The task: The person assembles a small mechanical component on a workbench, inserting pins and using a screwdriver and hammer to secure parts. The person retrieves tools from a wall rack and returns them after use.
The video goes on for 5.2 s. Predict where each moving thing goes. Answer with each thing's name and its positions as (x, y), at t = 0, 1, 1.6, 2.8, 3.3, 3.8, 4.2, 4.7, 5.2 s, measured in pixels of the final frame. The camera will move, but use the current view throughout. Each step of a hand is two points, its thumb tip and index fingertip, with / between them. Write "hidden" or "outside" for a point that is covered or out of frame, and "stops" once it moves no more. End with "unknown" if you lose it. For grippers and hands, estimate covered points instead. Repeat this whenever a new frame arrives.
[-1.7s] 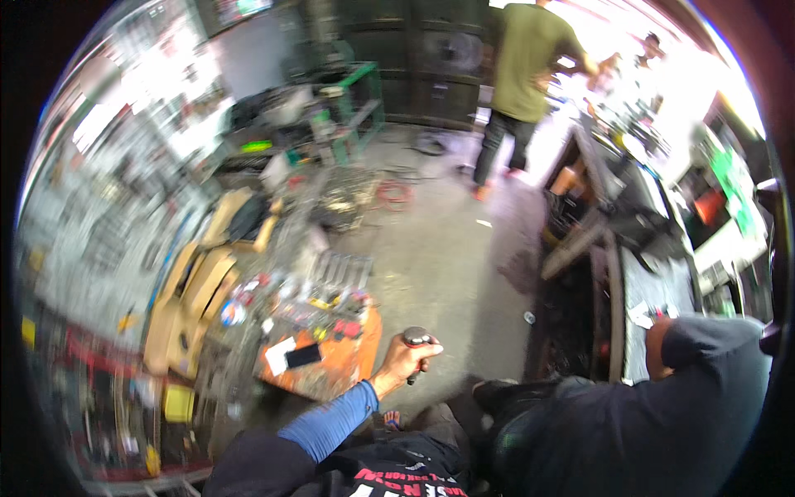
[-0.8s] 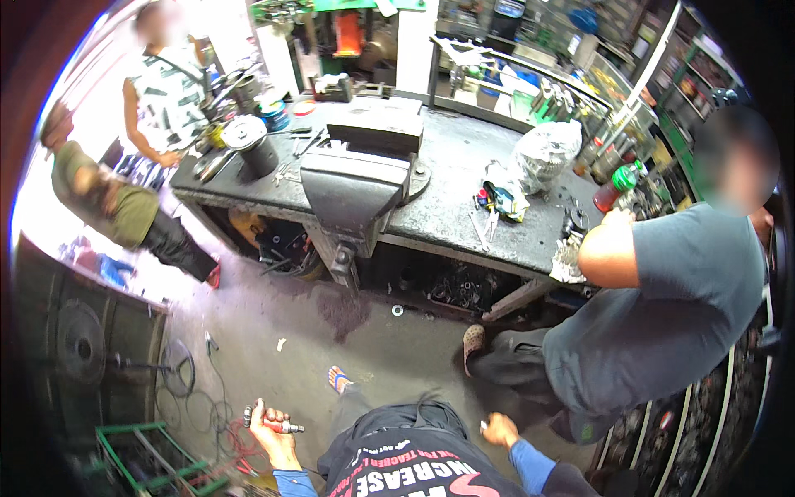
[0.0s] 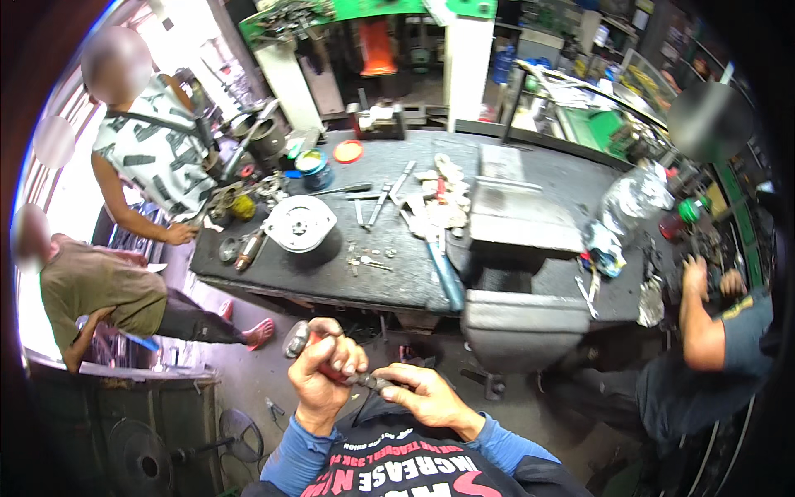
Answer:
red-handled impact driver: (328, 363) (364, 260) (421, 266) (416, 263) (414, 260) (418, 263) (418, 257) (406, 269) (406, 266)
small dark steel bit: hidden hidden hidden (385, 14) (383, 9) (370, 38) (303, 141) (300, 181) (299, 222)
left hand: (320, 337)/(334, 326) (316, 246)/(356, 219) (387, 16)/(387, 18) (379, 10)/(378, 12) (381, 8)/(379, 12) (370, 34)/(378, 34) (295, 139)/(305, 140) (294, 218)/(299, 202) (299, 226)/(303, 207)
right hand: (381, 392)/(373, 375) (354, 267)/(374, 261) (410, 272)/(431, 281) (403, 268)/(424, 274) (403, 266)/(421, 274) (407, 269)/(426, 275) (410, 266)/(430, 270) (400, 274)/(413, 289) (397, 272)/(421, 273)

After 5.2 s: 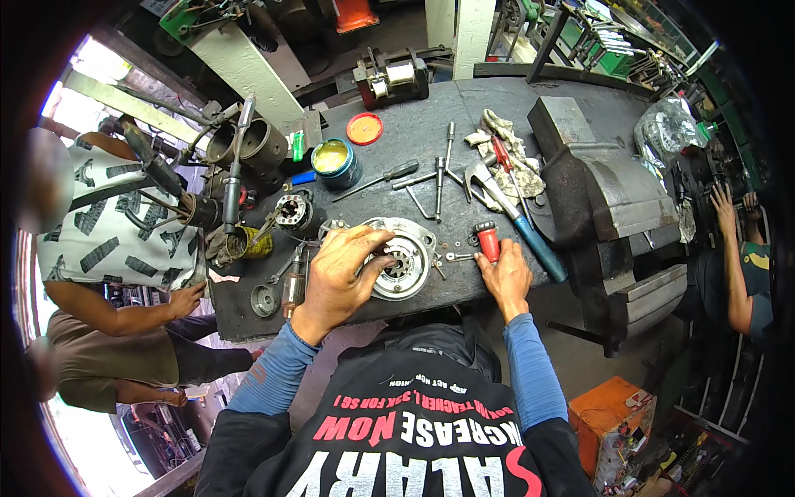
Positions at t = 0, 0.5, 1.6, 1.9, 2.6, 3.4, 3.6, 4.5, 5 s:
red-handled impact driver: (491, 248) (458, 241) stops
claw hammer with blue handle: (517, 220) (517, 220) (517, 220) (517, 220) (511, 215) (501, 271) (490, 282) (502, 273) (495, 291)
left hand: (388, 261)/(389, 236) (392, 260)/(385, 209) (388, 259)/(362, 205) (389, 259)/(364, 207) (392, 264)/(386, 253) (394, 259)/(388, 246) (394, 258)/(388, 245) (394, 258)/(387, 237) (395, 262)/(388, 246)
right hand: (479, 256)/(502, 248) (398, 267)/(400, 245) (394, 259)/(396, 251) (395, 259)/(394, 249) (494, 200)/(507, 187) (481, 249)/(488, 232) (458, 269)/(465, 244) (479, 257)/(486, 256) (466, 276)/(475, 258)

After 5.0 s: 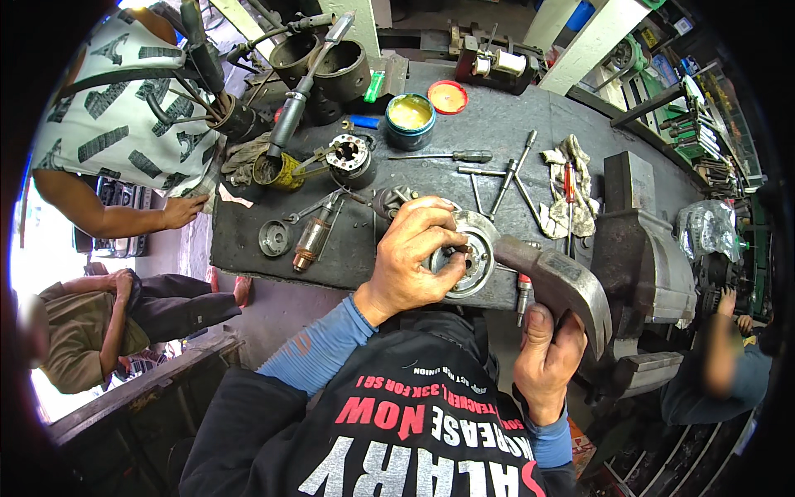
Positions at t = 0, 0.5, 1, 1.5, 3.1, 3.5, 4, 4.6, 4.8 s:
red-handled impact driver: (524, 281) (524, 281) (524, 281) (524, 281) (614, 324) (573, 288) (571, 261) (572, 256) (616, 255)
claw hammer with blue handle: (555, 329) (535, 312) (566, 337) (537, 311) (567, 240) stops
left hand: (457, 257)/(461, 241) (448, 255)/(454, 241) (452, 253)/(457, 238) (450, 249)/(454, 237) (461, 265)/(468, 248) (463, 262)/(473, 239) (466, 270)/(472, 255) (455, 271)/(470, 257) (460, 266)/(477, 248)
right hand: (535, 305)/(542, 287) (509, 294)/(520, 274) (525, 308)/(537, 287) (502, 291)/(515, 268) (654, 367)/(646, 298) (626, 338)/(623, 264) (606, 364)/(621, 282) (578, 372)/(600, 290) (584, 374)/(593, 275)

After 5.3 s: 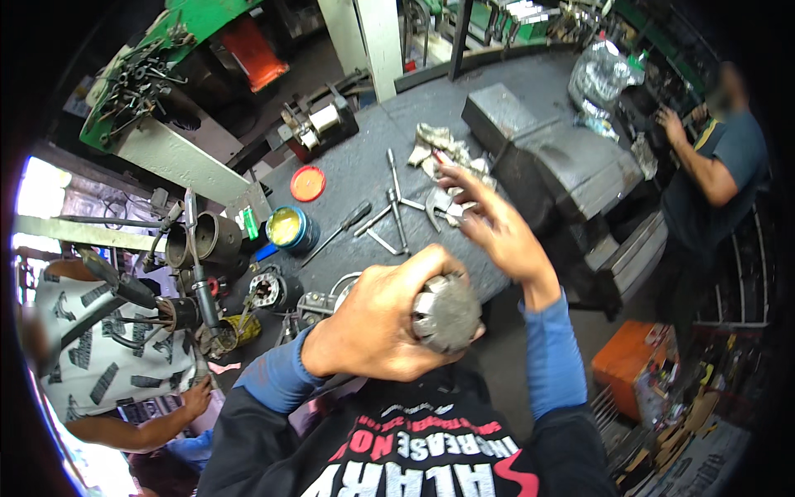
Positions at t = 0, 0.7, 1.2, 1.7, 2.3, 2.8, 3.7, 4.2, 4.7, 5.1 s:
red-handled impact driver: (435, 316) (426, 294) (440, 295) (443, 302) (428, 305) (432, 287) (457, 292) (431, 291) (453, 288) (425, 266)
claw hammer with blue handle: (460, 221) (519, 262) (676, 353) (686, 388) (599, 287) (599, 243) (672, 388) (593, 253) (668, 282) (611, 261)
left hand: (465, 340)/(457, 290) (461, 350)/(461, 278) (454, 345)/(468, 317) (445, 340)/(464, 315) (466, 339)/(462, 295) (446, 320)/(462, 276) (456, 318)/(478, 279) (482, 311)/(465, 267) (472, 312)/(473, 285) (457, 298)/(458, 268)
right hand: (454, 237)/(449, 177) (488, 251)/(490, 234) (699, 385)/(665, 322) unknown

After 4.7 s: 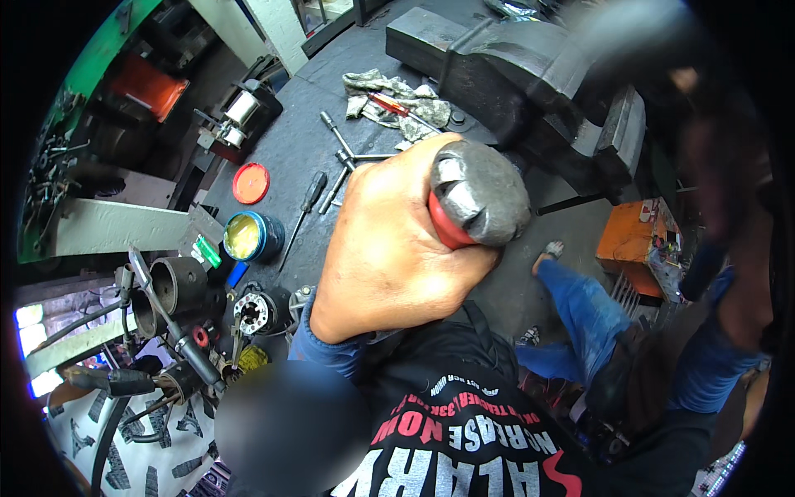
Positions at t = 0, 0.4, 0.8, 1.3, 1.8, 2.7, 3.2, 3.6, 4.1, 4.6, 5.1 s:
red-handled impact driver: (465, 209) (418, 193) (400, 224) (429, 239) (446, 263) (411, 131) (423, 137) stops
claw hammer with blue handle: (689, 124) (619, 123) (470, 171) (444, 161) stops
silver starter motor housing: (381, 288) (381, 288) (381, 288) (381, 288) (381, 288) (381, 288) (381, 288) (381, 288) (382, 287) (383, 264) (344, 357)
small dark steel bit: hidden hidden hidden hidden hidden (388, 271) (391, 268) (394, 265) (433, 218) (449, 288) (399, 294)
left hand: (493, 233)/(483, 197) (472, 221)/(457, 184) (443, 280)/(423, 172) (442, 298)/(406, 217) (374, 307)/(364, 293) (394, 281)/(382, 264) (398, 277)/(386, 246) (407, 286)/(366, 228) (363, 359)/(334, 252) (351, 312)/(334, 289) (375, 385)/(348, 397)
right hand: (655, 159)/(645, 137) (550, 86)/(550, 105) (420, 164)/(416, 137) (477, 299)/(418, 182) (436, 313)/(411, 237) (416, 140)/(412, 120) (419, 250)/(407, 237) (410, 267)/(398, 254) (438, 207)/(436, 207) (444, 277)/(447, 285) (390, 277)/(383, 284)

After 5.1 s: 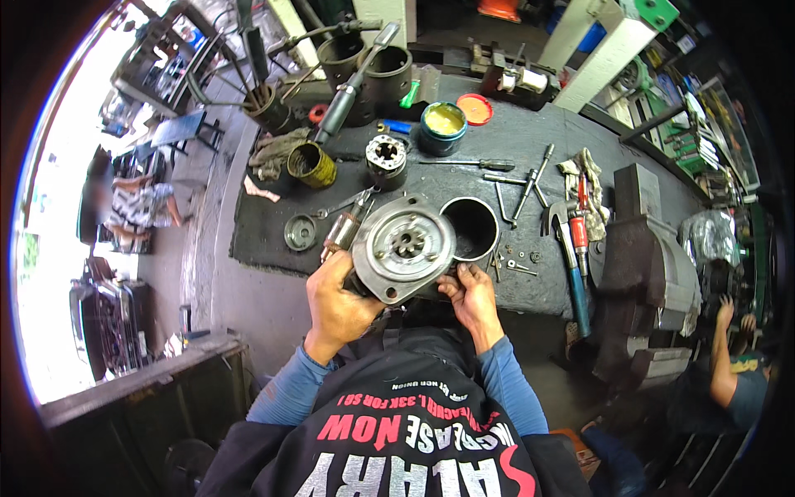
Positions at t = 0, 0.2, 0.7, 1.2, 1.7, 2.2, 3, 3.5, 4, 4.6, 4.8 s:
claw hammer with blue handle: (571, 265) (571, 265) (571, 265) (571, 265) (571, 265) (569, 258) (577, 243) (510, 282) (477, 290) (484, 295) (523, 275)
silver starter motor housing: (405, 247) (389, 266) (439, 269) stops
small dark steel bit: (450, 276) (452, 271) (444, 270) (434, 268) (421, 266) (421, 251) (419, 249) (425, 253) hidden hidden hidden
left hand: (397, 286)/(372, 266) (395, 300)/(372, 294) (445, 298)/(414, 289) (409, 297)/(401, 267) (419, 275)/(425, 260) (418, 257)/(422, 243) (415, 254)/(421, 242) (423, 260)/(428, 246) (424, 261)/(429, 246) (428, 261)/(431, 247) (426, 266)/(431, 238)
right hand: (462, 262)/(451, 259) (461, 261)/(450, 262) (484, 247)/(477, 251) (481, 273)/(482, 270) (511, 262)/(515, 253) (565, 264)/(579, 258) (565, 243)/(569, 244) (482, 275)/(492, 257) (453, 281)/(462, 270) (457, 289)/(468, 281) (497, 261)/(510, 250)

